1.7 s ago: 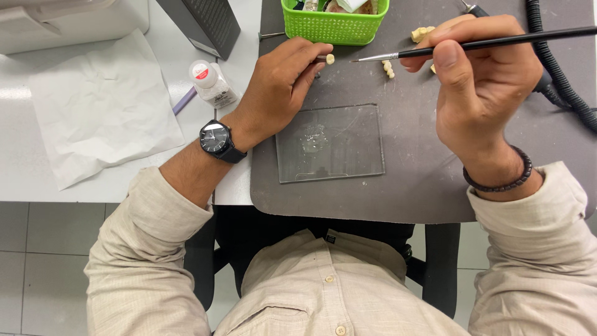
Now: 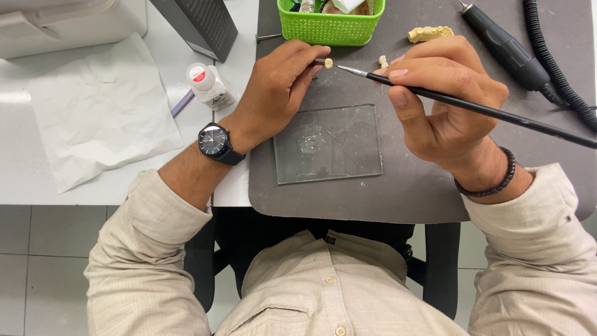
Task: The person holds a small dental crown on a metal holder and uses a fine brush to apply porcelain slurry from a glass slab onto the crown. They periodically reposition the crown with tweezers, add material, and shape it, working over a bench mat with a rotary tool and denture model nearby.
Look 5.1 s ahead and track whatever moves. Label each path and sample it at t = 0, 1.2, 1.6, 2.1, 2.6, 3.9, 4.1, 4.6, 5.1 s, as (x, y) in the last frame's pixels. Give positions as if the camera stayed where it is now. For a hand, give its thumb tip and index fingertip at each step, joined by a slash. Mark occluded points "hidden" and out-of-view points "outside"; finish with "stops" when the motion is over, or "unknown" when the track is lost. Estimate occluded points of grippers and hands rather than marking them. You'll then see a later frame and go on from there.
fine black-handled brush: (466, 105) (521, 15) (365, 56) (361, 59) (371, 63) (442, 121) (439, 121) (437, 122) (508, 59)
metal forceps holder with dental crown: (320, 63) (309, 51) (330, 84) (333, 84) (323, 78) (314, 67) (314, 67) (314, 67) (300, 54)
left hand: (319, 69)/(327, 50) (319, 66)/(331, 50) (337, 102)/(357, 91) (338, 103)/(359, 91) (332, 88)/(351, 75) (313, 69)/(322, 49) (313, 70)/(322, 49) (312, 69)/(322, 49) (309, 59)/(313, 39)
right hand: (386, 85)/(399, 74) (440, 33)/(449, 12) (395, 46)/(380, 34) (391, 49)/(373, 42) (393, 51)/(384, 44) (367, 101)/(377, 90) (364, 101)/(374, 92) (364, 101)/(375, 92) (420, 57)/(429, 38)

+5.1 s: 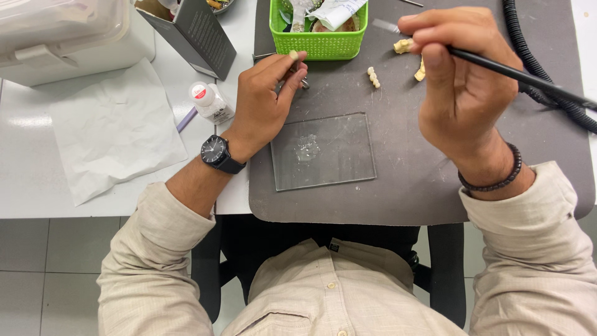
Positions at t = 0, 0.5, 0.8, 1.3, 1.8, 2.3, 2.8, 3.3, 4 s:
fine black-handled brush: (487, 63) (355, 69) (358, 63) (481, 53) (462, 65) (421, 62) (383, 40) stops
metal forceps holder with dental crown: (297, 69) (319, 90) (326, 94) (308, 84) (304, 72) (294, 75) (299, 68) (296, 65) (295, 58)
left hand: (305, 73)/(308, 55) (323, 101)/(344, 91) (331, 109)/(351, 100) (309, 83)/(319, 69) (308, 77)/(312, 64) (302, 74)/(297, 74) (307, 67)/(300, 67) (309, 58)/(299, 63) (308, 55)/(298, 64)
right hand: (405, 66)/(412, 48) (380, 61)/(368, 43) (385, 56)/(368, 36) (433, 26)/(431, 15) (422, 32)/(419, 26) (399, 41)/(397, 30) (359, 70)/(357, 20) (356, 80)/(356, 23) (356, 83)/(358, 24)

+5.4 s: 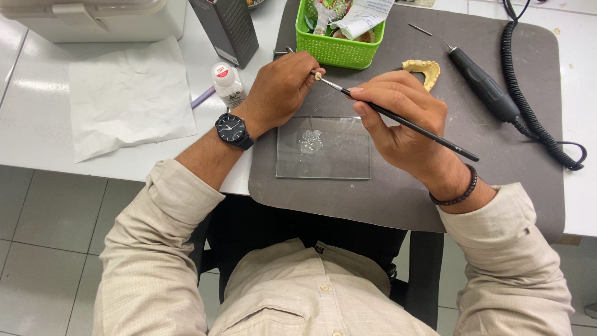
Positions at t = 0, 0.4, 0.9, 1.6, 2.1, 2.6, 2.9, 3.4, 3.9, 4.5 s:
fine black-handled brush: (399, 119) (399, 120) (384, 73) (368, 79) (402, 66) (402, 117) stops
right hand: (353, 105)/(356, 95) (353, 104)/(356, 96) (358, 88)/(351, 99) (344, 95)/(342, 107) (380, 75)/(368, 85) (364, 99)/(364, 91) stops

